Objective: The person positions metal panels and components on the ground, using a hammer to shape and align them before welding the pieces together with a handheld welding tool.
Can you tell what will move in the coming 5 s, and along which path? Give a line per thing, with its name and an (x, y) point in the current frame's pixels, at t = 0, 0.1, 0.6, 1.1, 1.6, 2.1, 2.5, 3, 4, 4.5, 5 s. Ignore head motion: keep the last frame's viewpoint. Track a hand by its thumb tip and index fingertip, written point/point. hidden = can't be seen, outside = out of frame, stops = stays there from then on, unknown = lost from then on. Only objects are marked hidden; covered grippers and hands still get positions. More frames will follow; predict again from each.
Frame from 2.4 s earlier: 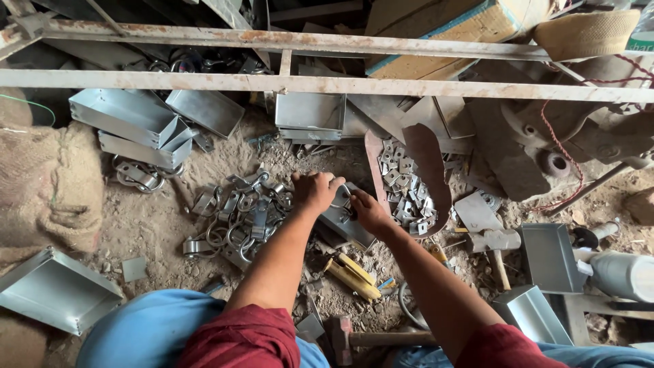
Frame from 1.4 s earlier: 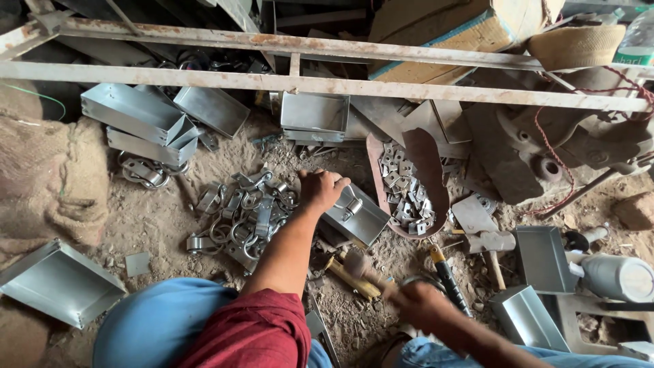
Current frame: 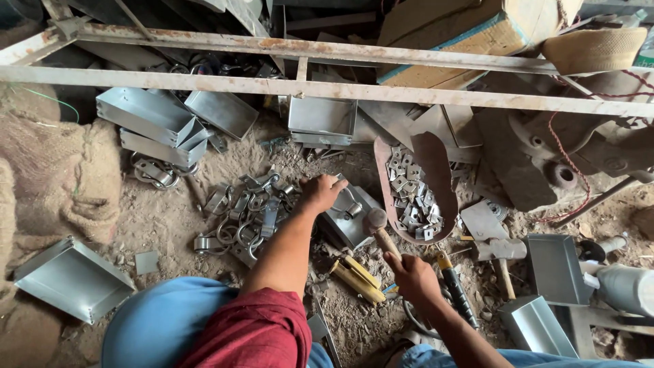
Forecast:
reddish-headed hammer with wooden handle: (387, 241) (391, 240) (396, 242) (397, 241) (419, 211) (380, 226) (371, 225) (361, 220) (377, 215) (366, 212) (373, 205)
left hand: (347, 181)/(341, 188) (346, 180)/(340, 186) (339, 176)/(329, 182) (345, 177)/(334, 182) (348, 179)/(338, 181) (347, 189)/(338, 190) (349, 187)/(342, 189) (338, 186)/(340, 190) (365, 237)/(358, 218) (340, 243)/(333, 244) (342, 240)/(345, 233)
right hand: (387, 254)/(396, 279) (393, 252)/(400, 277) (399, 254)/(407, 280) (399, 253)/(407, 279) (418, 231)/(414, 240) (379, 239)/(387, 257) (370, 238)/(378, 258) (362, 231)/(370, 253) (380, 227)/(391, 248) (372, 223)/(383, 242) (377, 215)/(387, 235)

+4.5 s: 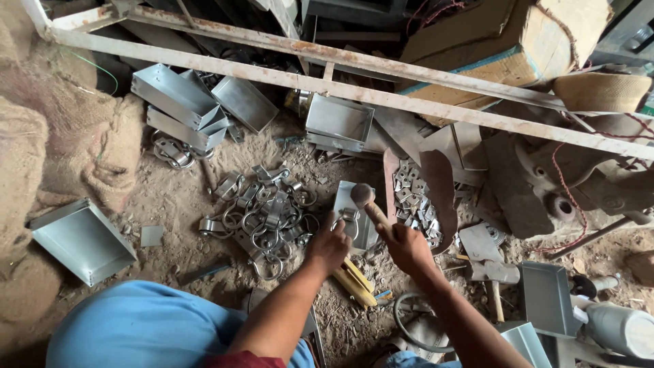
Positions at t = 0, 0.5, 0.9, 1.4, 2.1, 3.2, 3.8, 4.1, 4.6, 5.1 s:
sheet metal box with ring latch: (354, 215) (354, 214) (353, 215) (355, 214) (353, 212) (349, 216) (347, 221) (345, 223) stops
reddish-headed hammer with wooden handle: (377, 216) (378, 209) (370, 201) (378, 203) (366, 207) (401, 260) (364, 337) (387, 332) stops
left hand: (345, 242)/(338, 243) (346, 240)/(350, 235) (344, 244)/(347, 242) (348, 243)/(349, 238) (343, 243)/(343, 245) (345, 256)/(337, 250) (342, 261)/(334, 248) (341, 254)/(338, 247) (359, 214)/(352, 211) (345, 204)/(337, 191)
right hand: (380, 227)/(388, 248) (388, 220)/(393, 241) (372, 214)/(382, 232) (388, 216)/(392, 233) (374, 219)/(380, 242) (414, 282)/(408, 266) (363, 348)/(366, 342) (355, 251)/(354, 253) (353, 256)/(356, 248) (356, 254)/(351, 252)

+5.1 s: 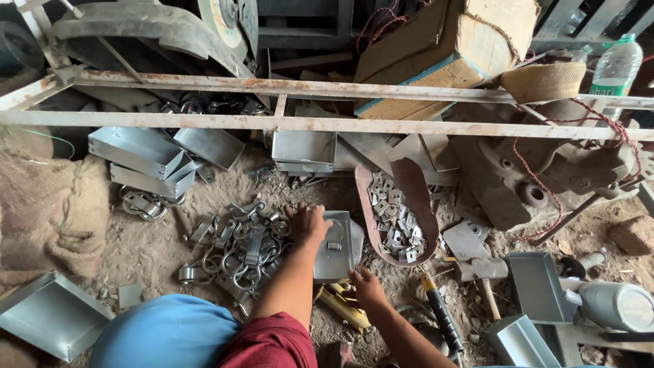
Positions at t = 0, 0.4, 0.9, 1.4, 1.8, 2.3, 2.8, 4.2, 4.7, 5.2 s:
sheet metal box with ring latch: (332, 245) (337, 243) (341, 242) (356, 238) (359, 245) (353, 229) (337, 233) (339, 249) (339, 255) (337, 241)
left hand: (331, 223)/(321, 211) (324, 222)/(319, 218) (322, 221)/(314, 221) (338, 229)/(325, 214) (334, 267)/(327, 244) (327, 198)/(334, 216) (311, 207)/(320, 216) (310, 214)/(318, 221) (312, 231)/(319, 243) (304, 220)/(314, 224)
right hand: (351, 272)/(347, 270) (364, 264)/(357, 263) (364, 253)/(366, 246) (396, 230)/(388, 229) (393, 228)/(387, 232) (396, 217)/(377, 211) (369, 230)/(347, 244) (381, 228)/(352, 230) (373, 226)/(348, 232) (374, 224)/(345, 243)

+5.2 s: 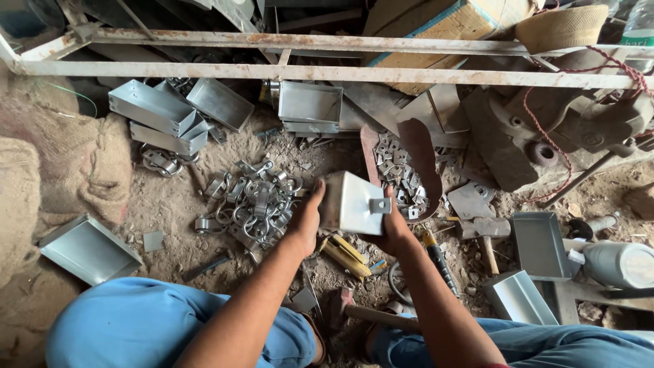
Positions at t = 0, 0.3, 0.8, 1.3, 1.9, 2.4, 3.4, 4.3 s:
sheet metal box with ring latch: (353, 204) (351, 204) (337, 188) (336, 195) (343, 195) (343, 197) (345, 200) hidden
yellow and black welding electrode holder: (434, 252) (434, 252) (444, 256) (448, 255) (440, 202) (380, 214) (377, 212) (380, 223)
left hand: (319, 181)/(329, 186) (320, 181)/(328, 185) (309, 167)/(313, 179) (301, 171)/(308, 185) (311, 170)/(325, 194) (322, 173)/(334, 202) (323, 174)/(327, 194) (332, 186)/(328, 182)
right hand: (392, 189)/(360, 207) (383, 196)/(356, 214) (425, 227)/(442, 225) (446, 268)/(457, 261) (445, 218)/(440, 211) (373, 237)/(393, 211) (374, 231)/(384, 216) (375, 235)/(387, 222)

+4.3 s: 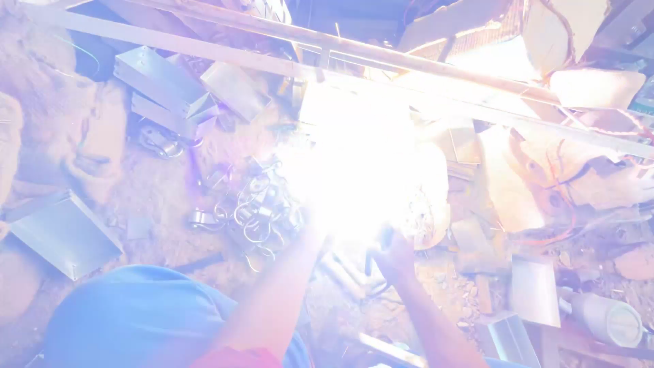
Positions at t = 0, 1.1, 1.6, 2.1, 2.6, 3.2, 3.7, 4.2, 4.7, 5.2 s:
sheet metal box with ring latch: hidden (341, 204) (338, 202) (343, 204) (343, 202) (340, 212) stops
yellow and black welding electrode holder: (386, 234) (384, 222) (380, 226) (384, 227) (397, 217) (404, 214) (386, 217) (383, 223) (382, 221) (394, 217)
left hand: (333, 190)/(328, 185) (326, 175)/(323, 195) (333, 178)/(328, 189) (341, 184)/(330, 181) (328, 174)/(327, 193) (321, 198)/(326, 205) (318, 202)/(322, 214) (326, 209)/(321, 205) (321, 207)/(320, 206) (318, 202)/(318, 206)
right hand: (369, 245)/(382, 234) (365, 240)/(375, 234) (365, 244)/(378, 234) (368, 244)/(380, 234) (378, 234)/(386, 227) (387, 231)/(394, 229) (370, 234)/(379, 232) (366, 238)/(375, 234) (364, 239)/(376, 236) (377, 235)/(387, 235)

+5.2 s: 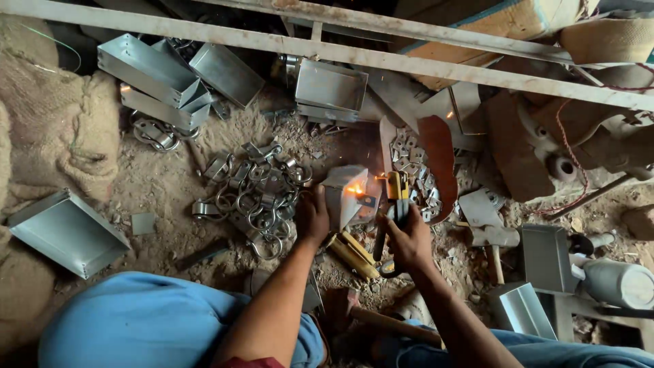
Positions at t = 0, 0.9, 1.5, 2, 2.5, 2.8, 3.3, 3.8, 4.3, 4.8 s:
sheet metal box with ring latch: (344, 199) (336, 192) (335, 189) (336, 191) (337, 195) (336, 196) (334, 195) (332, 194) (333, 199) (326, 208)
yellow and black welding electrode holder: (399, 198) (378, 202) (379, 204) (380, 203) (391, 200) (383, 203) (375, 204) (376, 204) (385, 203) (377, 207)
left hand: (320, 188)/(321, 191) (297, 178)/(315, 187) (307, 175)/(322, 181) (303, 180)/(318, 184) (300, 180)/(316, 186) (299, 182)/(315, 189) (300, 182)/(316, 189) (304, 176)/(314, 175) (296, 185)/(307, 190) (284, 196)/(296, 204)
right hand: (382, 217)/(393, 216) (363, 220)/(372, 220) (361, 221)/(371, 222) (365, 222)/(374, 220) (373, 218)/(382, 213) (366, 218)/(374, 215) (361, 220)/(369, 222) (359, 221)/(364, 228) (368, 218)/(377, 217) (358, 225)/(382, 218)

